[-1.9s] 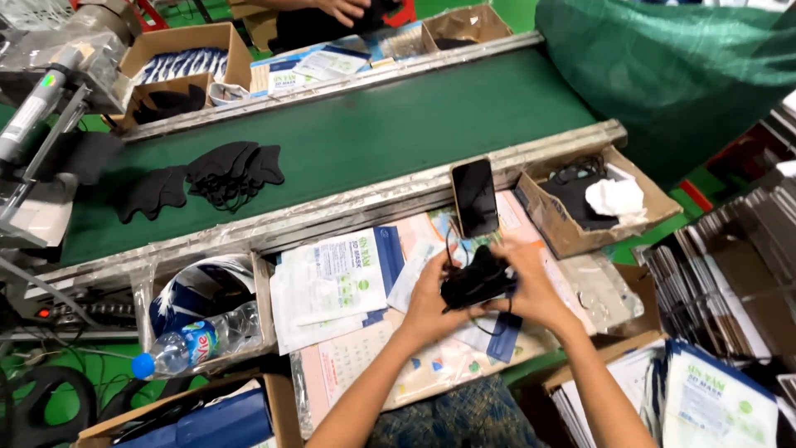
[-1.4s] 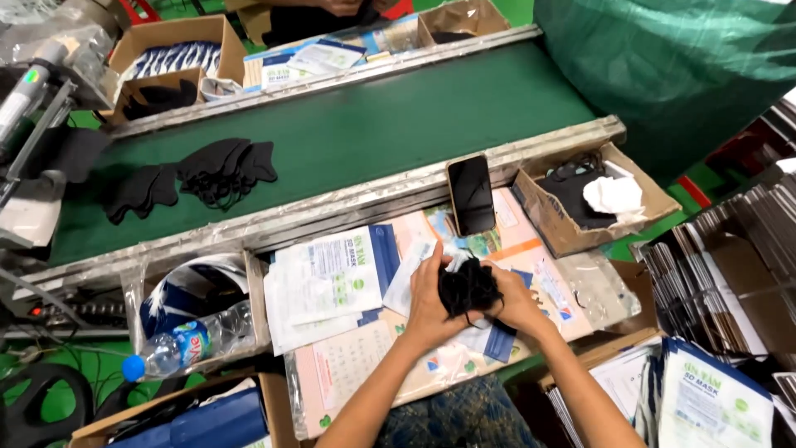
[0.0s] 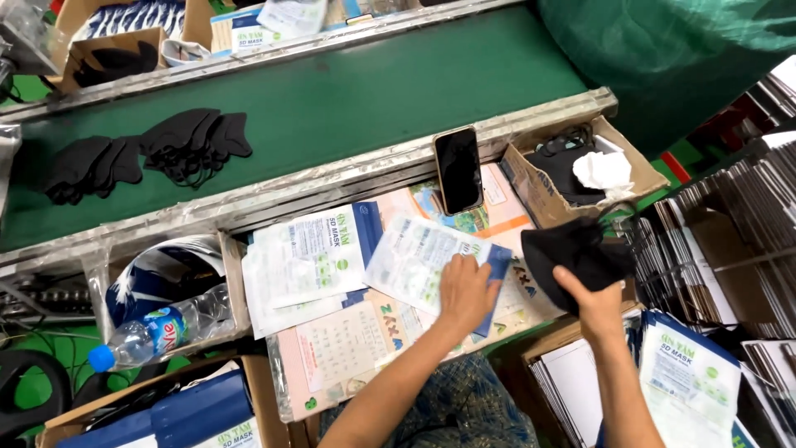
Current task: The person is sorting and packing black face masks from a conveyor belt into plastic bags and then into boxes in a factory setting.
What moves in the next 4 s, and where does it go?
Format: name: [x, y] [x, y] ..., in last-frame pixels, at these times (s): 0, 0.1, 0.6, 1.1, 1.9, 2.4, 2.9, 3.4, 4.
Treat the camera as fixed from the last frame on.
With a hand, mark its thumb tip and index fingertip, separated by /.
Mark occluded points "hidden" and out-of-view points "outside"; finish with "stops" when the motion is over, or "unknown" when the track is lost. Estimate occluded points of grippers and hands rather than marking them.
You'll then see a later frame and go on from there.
stack of black masks: [575, 259] [562, 263] [495, 242] [509, 255] hidden hidden hidden hidden hidden
stack of black masks: [194, 144] [194, 144] [194, 144] [194, 144] [194, 144] [194, 144] [295, 103] [477, 217] [515, 227]
white and blue mask pouch: [429, 265] [424, 257] [437, 244] [487, 275] [494, 259] [580, 41] hidden hidden hidden
left hand: [497, 282]/[486, 272] [483, 272]/[476, 272] [461, 229]/[456, 208] [500, 266]/[486, 213] [505, 242]/[498, 236] [435, 130]/[404, 85] [321, 125]/[305, 98] [464, 223]/[460, 193] [507, 280]/[505, 233]
right hand: [558, 270]/[575, 246] [547, 282]/[559, 259] [489, 255]/[498, 237] [514, 276]/[513, 261] [519, 245]/[525, 240] [654, 81]/[644, 95] [527, 180]/[531, 158] [491, 201]/[489, 173] [536, 234]/[546, 218]

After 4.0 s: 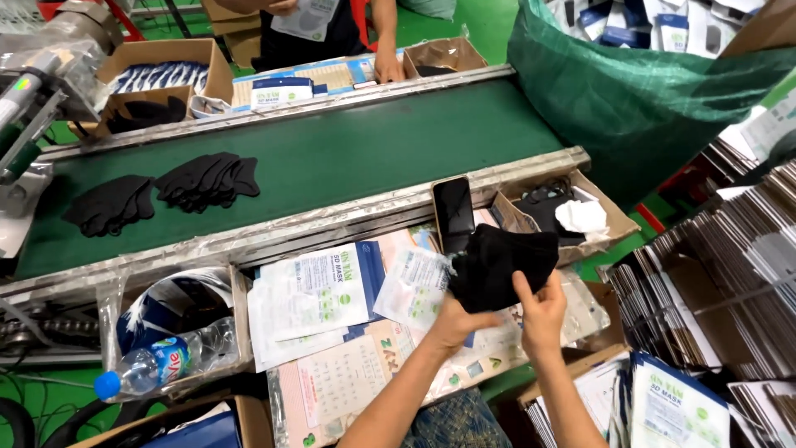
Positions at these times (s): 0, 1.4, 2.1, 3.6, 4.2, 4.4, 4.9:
stack of black masks: [500, 265] [556, 300] [512, 295] hidden hidden hidden hidden
stack of black masks: [109, 204] [109, 204] [109, 204] [109, 204] [109, 204] [109, 204] [185, 191]
white and blue mask pouch: [419, 290] [426, 293] [436, 291] [508, 301] [462, 292] [472, 260] hidden
left hand: [496, 320]/[493, 276] [481, 299]/[467, 290] [462, 281]/[464, 282] [510, 282]/[498, 280] [457, 245]/[456, 260] [447, 215]/[438, 189] [253, 195]/[199, 158]
right hand: [521, 276]/[529, 262] [539, 317]/[542, 303] [491, 298]/[499, 283] [521, 286]/[529, 284] [510, 279]/[514, 272] [547, 227]/[543, 226] [578, 187]/[572, 175]

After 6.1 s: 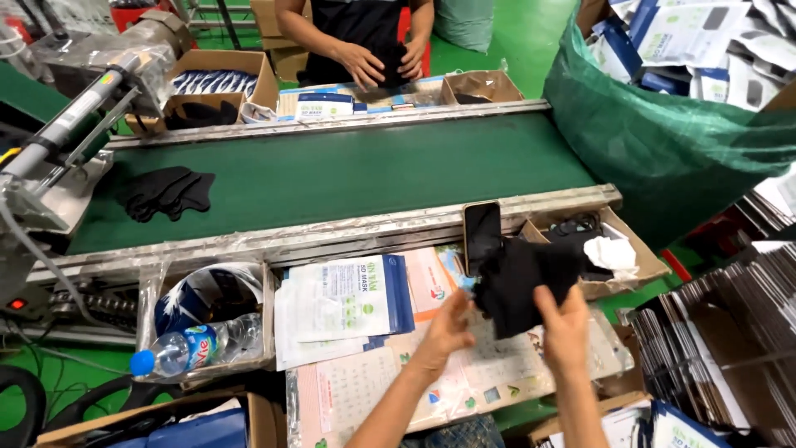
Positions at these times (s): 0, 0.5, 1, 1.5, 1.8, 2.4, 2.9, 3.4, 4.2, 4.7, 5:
stack of black masks: [525, 284] [481, 318] [487, 319] [492, 340] [509, 315] [496, 338] [465, 308] [406, 274] hidden hidden hidden
white and blue mask pouch: [352, 297] [352, 297] [352, 297] [352, 297] [349, 296] [348, 298] [377, 305] [384, 291] [450, 317] [467, 320] [582, 169]
left hand: [474, 335]/[460, 288] [485, 351]/[465, 294] [493, 351]/[468, 283] [492, 357]/[502, 302] [410, 275]/[398, 269] [395, 274]/[389, 276] [424, 296]/[422, 292] [425, 290]/[422, 269] [456, 305]/[455, 295] [460, 278]/[459, 290] [456, 288]/[443, 256]
right hand: [538, 288]/[545, 268] [484, 344]/[491, 304] [474, 349]/[485, 306] [478, 358]/[480, 325] [492, 333]/[497, 317] [484, 344]/[498, 310] [460, 310]/[468, 292] [437, 301]/[431, 282] [474, 311]/[468, 289] [510, 311]/[516, 304] [659, 206]/[650, 204]

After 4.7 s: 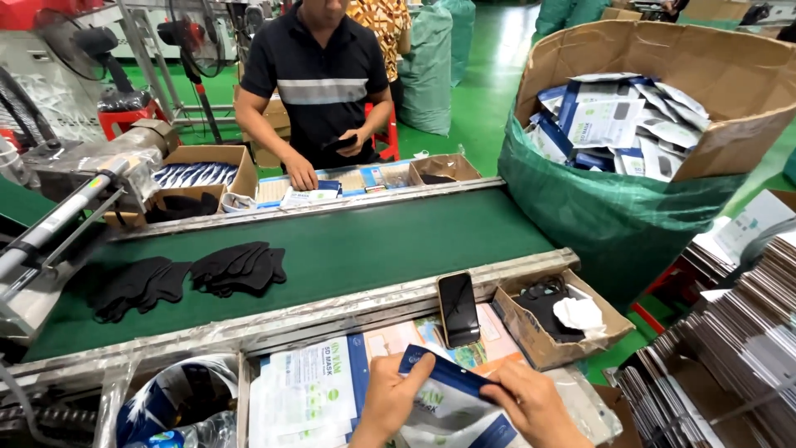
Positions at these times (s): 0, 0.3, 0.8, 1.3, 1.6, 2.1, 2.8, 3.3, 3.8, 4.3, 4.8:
stack of black masks: [238, 268] [238, 268] [238, 268] [238, 268] [232, 259] [369, 301] [472, 376] [505, 434] [436, 359] [441, 395] [457, 433]
white and blue mask pouch: [442, 401] [529, 243] hidden hidden hidden hidden hidden hidden hidden hidden hidden
white and blue mask pouch: [483, 434] [483, 434] [385, 391] [322, 387] stops
left hand: [432, 357]/[432, 369] [429, 368]/[414, 335] [449, 425]/[437, 382] [360, 330]/[337, 318] [285, 269]/[243, 234] [354, 312]/[355, 293] [354, 330]/[353, 325] [368, 360]/[367, 343] [433, 386]/[417, 357] [444, 429]/[415, 358] outside/[464, 386]
right hand: [485, 386]/[489, 378] [603, 270]/[596, 269] [521, 336]/[508, 336] [478, 361]/[467, 365] [492, 363]/[480, 366] [443, 340]/[450, 291] [485, 374]/[481, 355] [515, 388]/[494, 356] [461, 380]/[496, 335] [448, 430]/[451, 402] [443, 425]/[432, 381]

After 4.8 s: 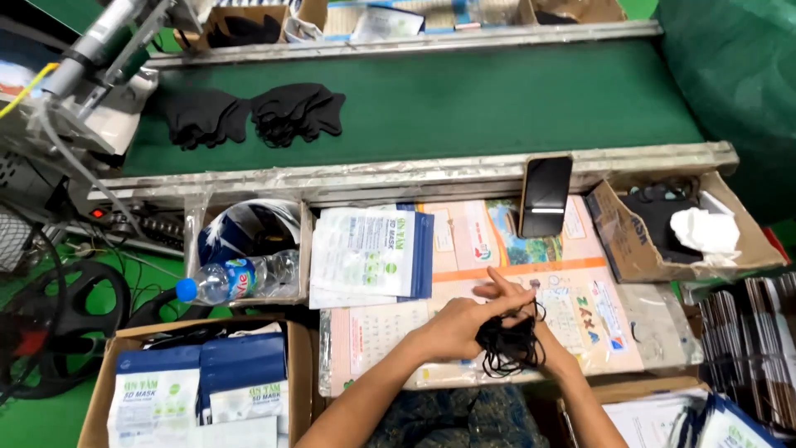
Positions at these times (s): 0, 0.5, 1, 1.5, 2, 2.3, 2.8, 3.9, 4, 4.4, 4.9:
stack of black masks: [509, 339] [530, 281] [511, 284] [482, 271] [514, 283] hidden hidden hidden hidden hidden hidden
stack of black masks: [204, 118] [204, 118] [204, 118] [204, 118] [204, 118] [204, 118] [204, 118] [204, 118] [277, 109] [373, 109] [566, 358]
white and blue mask pouch: [377, 254] [399, 265] [394, 262] [430, 252] [492, 281] [498, 282] [507, 287] hidden hidden hidden hidden
left hand: [487, 341]/[528, 289] [447, 271]/[435, 252] [437, 265]/[438, 266] [461, 263]/[461, 214] [501, 302]/[499, 234] [507, 305]/[511, 282] [500, 290]/[501, 277] [390, 135]/[351, 74] [354, 126]/[308, 71] [374, 138]/[374, 121] [426, 261]/[440, 229]
right hand: [493, 319]/[491, 272] [513, 296]/[523, 280] [499, 301]/[510, 272] [486, 279]/[497, 254] [524, 312]/[518, 291] [517, 306]/[511, 284] [525, 292]/[526, 275] outside [707, 146]/[717, 130] [555, 221]/[560, 190] [573, 297]/[558, 263]

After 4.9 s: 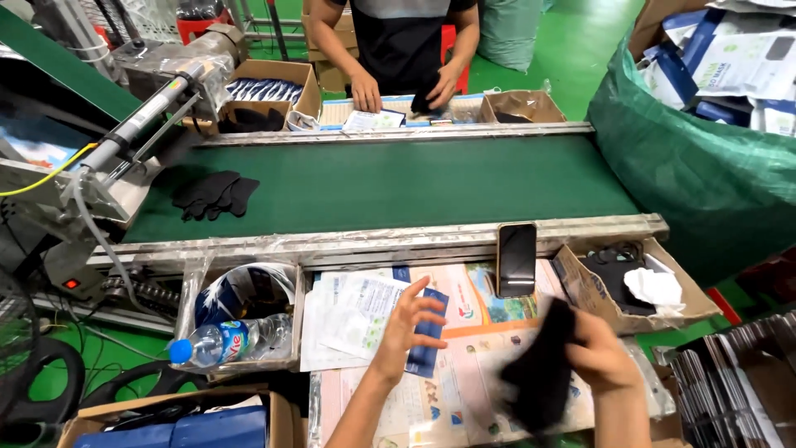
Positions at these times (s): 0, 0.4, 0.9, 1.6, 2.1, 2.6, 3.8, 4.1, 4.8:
stack of black masks: [542, 367] [499, 316] [491, 330] [495, 366] [504, 324] [494, 324] hidden hidden hidden
white and blue mask pouch: [379, 320] [379, 320] [379, 320] [379, 320] [385, 318] [396, 313] [491, 336] [501, 333] [492, 324]
left hand: [418, 308]/[428, 281] [485, 365]/[483, 320] [490, 377]/[464, 314] [488, 388]/[509, 350] [426, 318]/[418, 316] [435, 309]/[437, 305] [502, 353]/[499, 333] [502, 336]/[499, 323] [480, 301]/[480, 301]
right hand: [547, 337]/[531, 308] [518, 317]/[525, 299] [488, 374]/[495, 338] [476, 391]/[487, 325] [492, 349]/[497, 332] [458, 330]/[465, 308] [502, 362]/[498, 350] [506, 357]/[501, 342] [516, 325]/[523, 318]

